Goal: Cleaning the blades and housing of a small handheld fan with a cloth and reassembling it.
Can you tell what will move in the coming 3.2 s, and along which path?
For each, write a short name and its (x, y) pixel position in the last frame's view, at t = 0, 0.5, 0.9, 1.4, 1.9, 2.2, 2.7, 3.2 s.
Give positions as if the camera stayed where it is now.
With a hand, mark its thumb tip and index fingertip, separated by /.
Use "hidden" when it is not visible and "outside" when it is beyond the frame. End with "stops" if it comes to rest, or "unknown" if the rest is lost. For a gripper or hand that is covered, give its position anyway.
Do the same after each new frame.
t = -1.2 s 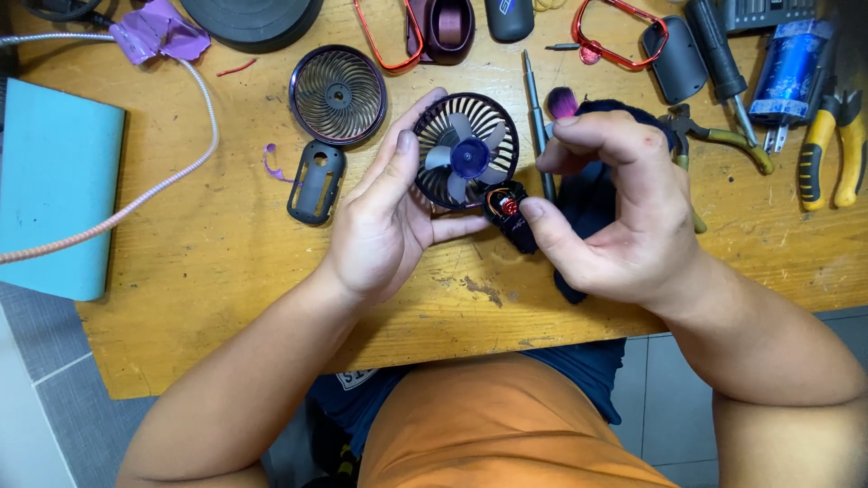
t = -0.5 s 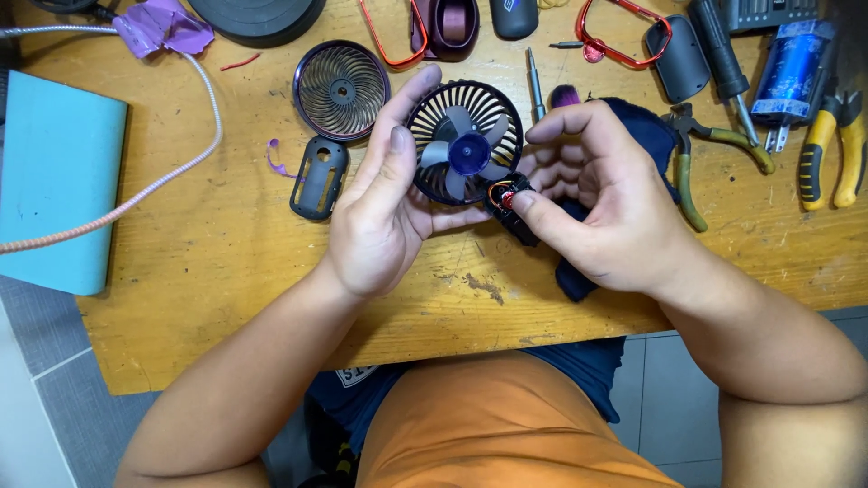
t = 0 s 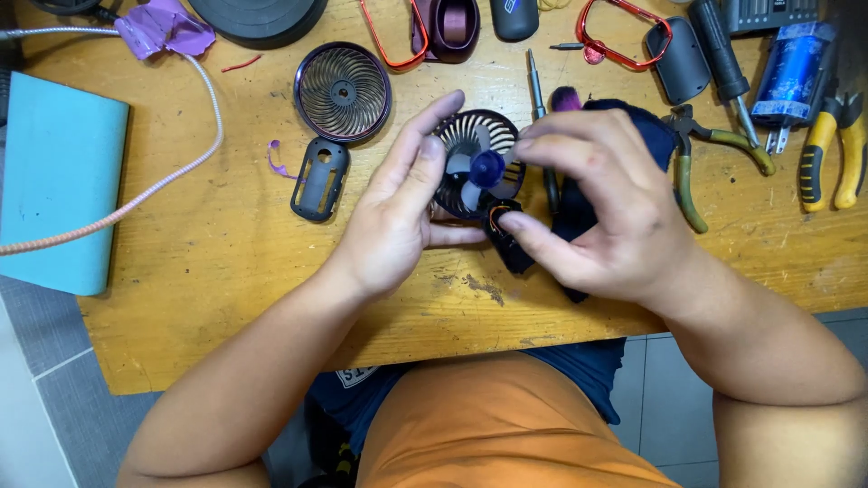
dark handheld fan body with rear grille: (477, 179) (491, 196) (491, 213) (490, 219) (489, 214) (486, 194) (485, 181) (488, 172)
translucent fan blade with purple hub: (487, 168) (517, 185) (520, 201) (522, 209) (546, 210) (593, 169) (556, 145) (524, 181)
left hand: (435, 140)/(457, 96) (495, 238)/(498, 116) (507, 250)/(515, 135) (497, 255)/(521, 145) (491, 249)/(514, 142) (473, 226)/(483, 111) (470, 211)/(469, 102) (474, 197)/(482, 161)
right hand: (504, 210)/(527, 145) (499, 202)/(497, 162) (502, 218)/(515, 185) (502, 227)/(518, 195) (506, 221)/(534, 202) (518, 193)/(564, 147) (552, 146)/(558, 122) (520, 195)/(527, 181)

